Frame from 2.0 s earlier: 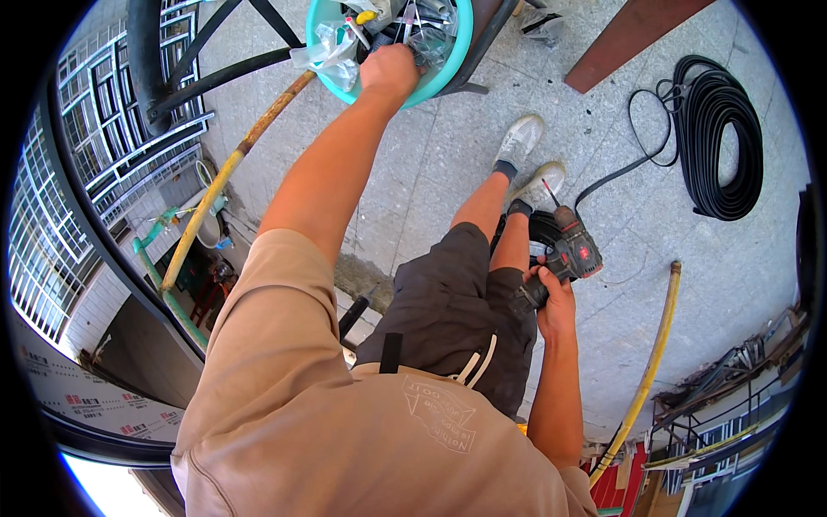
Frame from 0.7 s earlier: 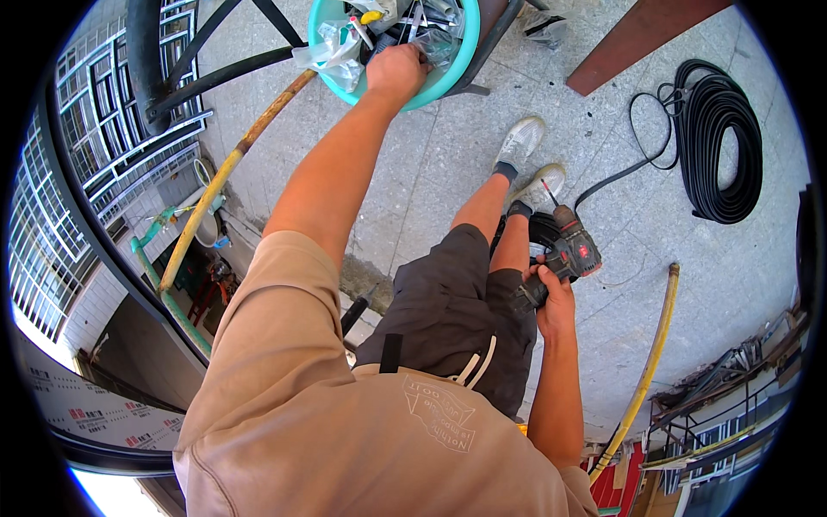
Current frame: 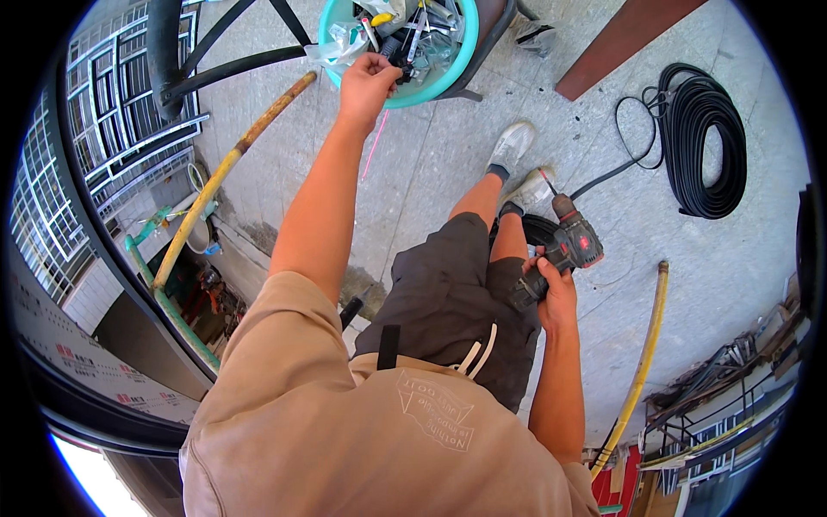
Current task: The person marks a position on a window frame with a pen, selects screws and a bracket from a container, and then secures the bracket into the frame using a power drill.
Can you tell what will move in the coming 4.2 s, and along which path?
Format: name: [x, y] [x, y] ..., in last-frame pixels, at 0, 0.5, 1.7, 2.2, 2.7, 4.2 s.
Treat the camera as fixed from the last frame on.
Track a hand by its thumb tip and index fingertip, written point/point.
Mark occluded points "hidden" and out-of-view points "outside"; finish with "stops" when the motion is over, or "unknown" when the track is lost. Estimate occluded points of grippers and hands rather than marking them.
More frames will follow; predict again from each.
grey and red cordless drill: [574, 240] [599, 262] [598, 501] [702, 471] [726, 423] [681, 445]
small metal screw: [392, 80] [439, 92] hidden hidden hidden hidden
left hand: [398, 72]/[390, 67] [432, 96]/[440, 88] unknown
right hand: [541, 260]/[540, 251] [544, 286]/[558, 255] [535, 476]/[572, 476] [662, 464]/[675, 444] [680, 411]/[715, 405] [667, 433]/[699, 453]

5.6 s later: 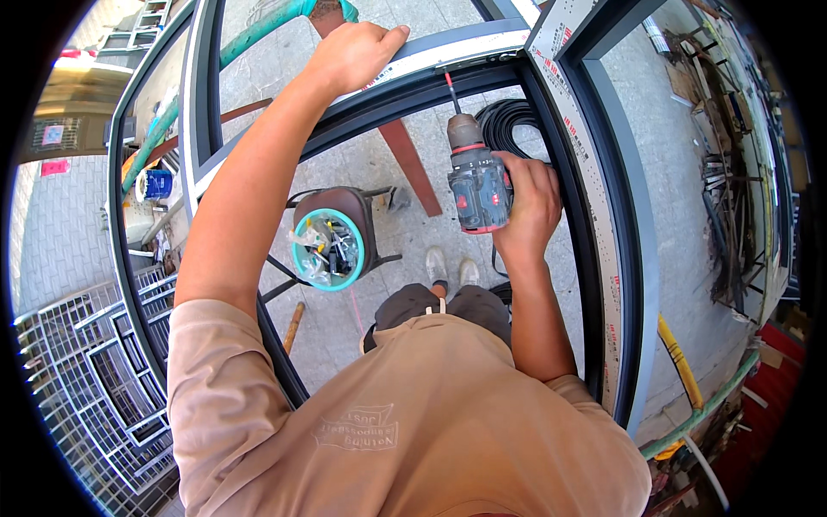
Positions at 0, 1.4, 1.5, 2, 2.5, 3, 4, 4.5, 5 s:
grey and red cordless drill: [477, 185] [518, 252] [522, 253] [503, 261] [499, 293] [509, 344] [520, 392] [490, 464] [498, 489]
small metal screw: hidden hidden hidden hidden hidden [494, 238] [565, 338] [556, 438] [546, 511]
left hand: [404, 31]/[384, 56] [471, 74]/[442, 47] [481, 77]/[454, 46] [498, 79]/[467, 51] [493, 47]/[492, 17] [488, 233]/[499, 230] [578, 333]/[572, 334] [563, 437]/[558, 437] [548, 514]/[543, 509]
right hand: [500, 188]/[501, 157] [514, 266]/[520, 248] [511, 266]/[522, 255] [490, 274]/[504, 266] [494, 304]/[504, 294] [498, 360]/[507, 351] [500, 388]/[505, 392] [487, 450]/[500, 449] [513, 478]/[513, 480]

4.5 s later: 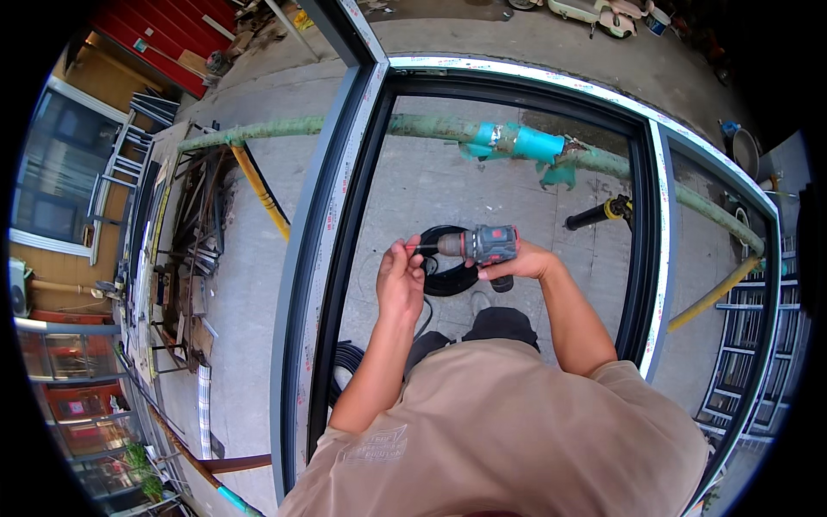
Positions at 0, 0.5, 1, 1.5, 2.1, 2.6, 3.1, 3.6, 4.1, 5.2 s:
grey and red cordless drill: [488, 244] [494, 194] [422, 158] [419, 153] [419, 161] [422, 163] [425, 167] [427, 166] [430, 168] [432, 162]
small metal screw: [403, 246] [440, 116] [438, 83] stops
left hand: [395, 246]/[401, 243] [437, 113]/[446, 118] [442, 92]/[434, 92] [442, 92]/[437, 95] [461, 126]/[420, 128] [461, 132]/[417, 124] [465, 136]/[416, 122] [463, 141]/[420, 121] [467, 140]/[419, 121] [466, 134]/[419, 118]
right hand: [481, 280]/[470, 260] [465, 221]/[471, 199] [426, 177]/[441, 158] [425, 171]/[440, 149] [420, 175]/[436, 159] [423, 179]/[439, 158] [422, 181]/[439, 152] [419, 175]/[439, 149] [424, 182]/[442, 154] [426, 173]/[444, 142]

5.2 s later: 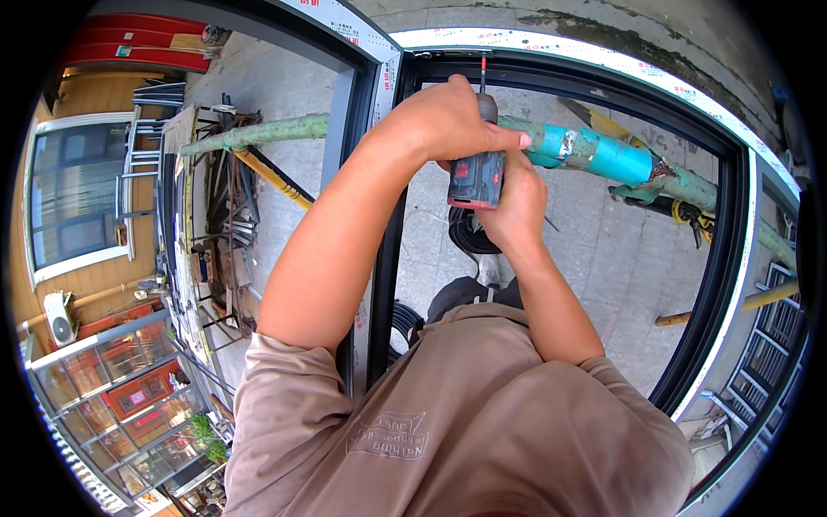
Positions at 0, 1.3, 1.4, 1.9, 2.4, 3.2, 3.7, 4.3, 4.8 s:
grey and red cordless drill: [478, 173] [702, 230] [714, 207] [699, 198] [715, 211] [688, 221] [650, 422] [607, 432] [579, 436]
left hand: [526, 149]/[456, 111] [497, 117]/[469, 82] [493, 115]/[466, 70] [480, 141]/[480, 97] [367, 211]/[312, 141] [364, 199]/[317, 140] [355, 194]/[314, 140] [538, 256]/[598, 200] [667, 418]/[684, 426]
right hand: [471, 187]/[493, 145] [561, 166]/[577, 143] [581, 151]/[589, 129] [556, 153]/[569, 138] [557, 158]/[571, 141] [552, 155]/[567, 139] [551, 313]/[562, 288] [554, 374]/[565, 362] [535, 392]/[540, 392]

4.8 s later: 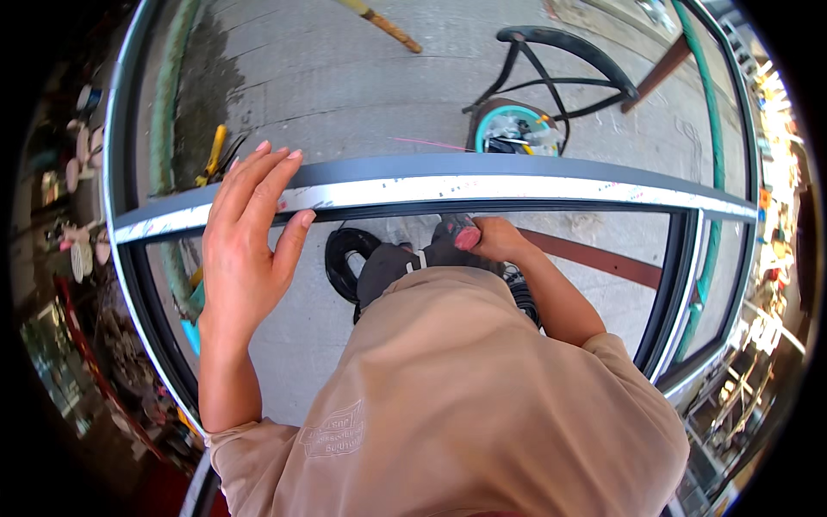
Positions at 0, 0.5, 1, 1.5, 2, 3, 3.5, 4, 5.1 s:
grey and red cordless drill: [461, 233] [482, 214] [498, 199] [496, 160] [503, 156] stops
left hand: [295, 213]/[294, 160] [349, 180]/[332, 174] [326, 183]/[300, 186] [309, 187]/[279, 193] [305, 188]/[274, 195] [307, 185]/[277, 193] [312, 191]/[280, 201] [329, 182]/[302, 189] [332, 184]/[311, 187]
right hand: [466, 250]/[473, 235] [485, 255]/[487, 241] [510, 219]/[515, 198] [511, 171]/[512, 165] [508, 171]/[513, 167] [471, 158]/[475, 147] [500, 141]/[500, 142] [493, 130]/[493, 133] [496, 130]/[497, 134]

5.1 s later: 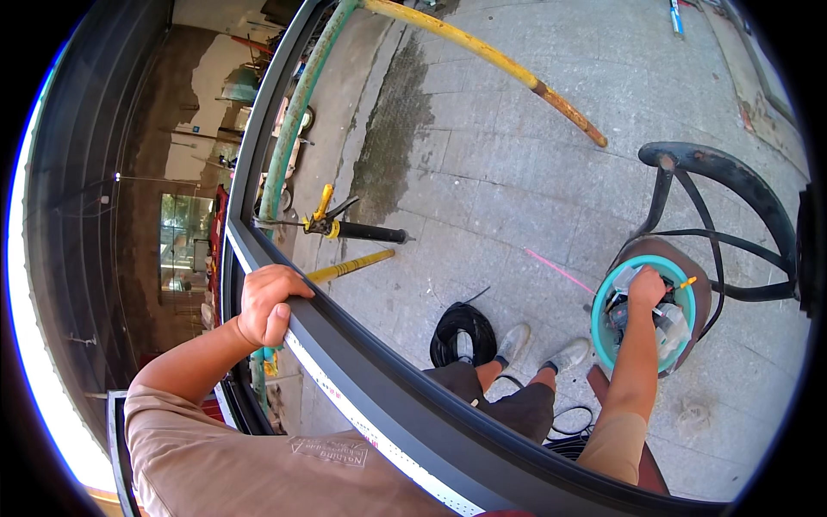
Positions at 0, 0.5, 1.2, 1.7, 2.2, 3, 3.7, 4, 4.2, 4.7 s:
small black bracket: hidden hidden [660, 287] [655, 310] [651, 309] [651, 313] [659, 316] [668, 330] hidden hidden
left hand: [290, 309]/[302, 297] [291, 308]/[302, 294] [278, 302]/[289, 289] stops
right hand: [644, 272]/[645, 277] [644, 275]/[646, 278] [664, 293]/[662, 275] [664, 322]/[662, 296] [650, 317]/[655, 294] [646, 319]/[654, 299] [683, 325]/[665, 296] [684, 321]/[670, 318] [678, 318]/[667, 318] [664, 335]/[671, 334]

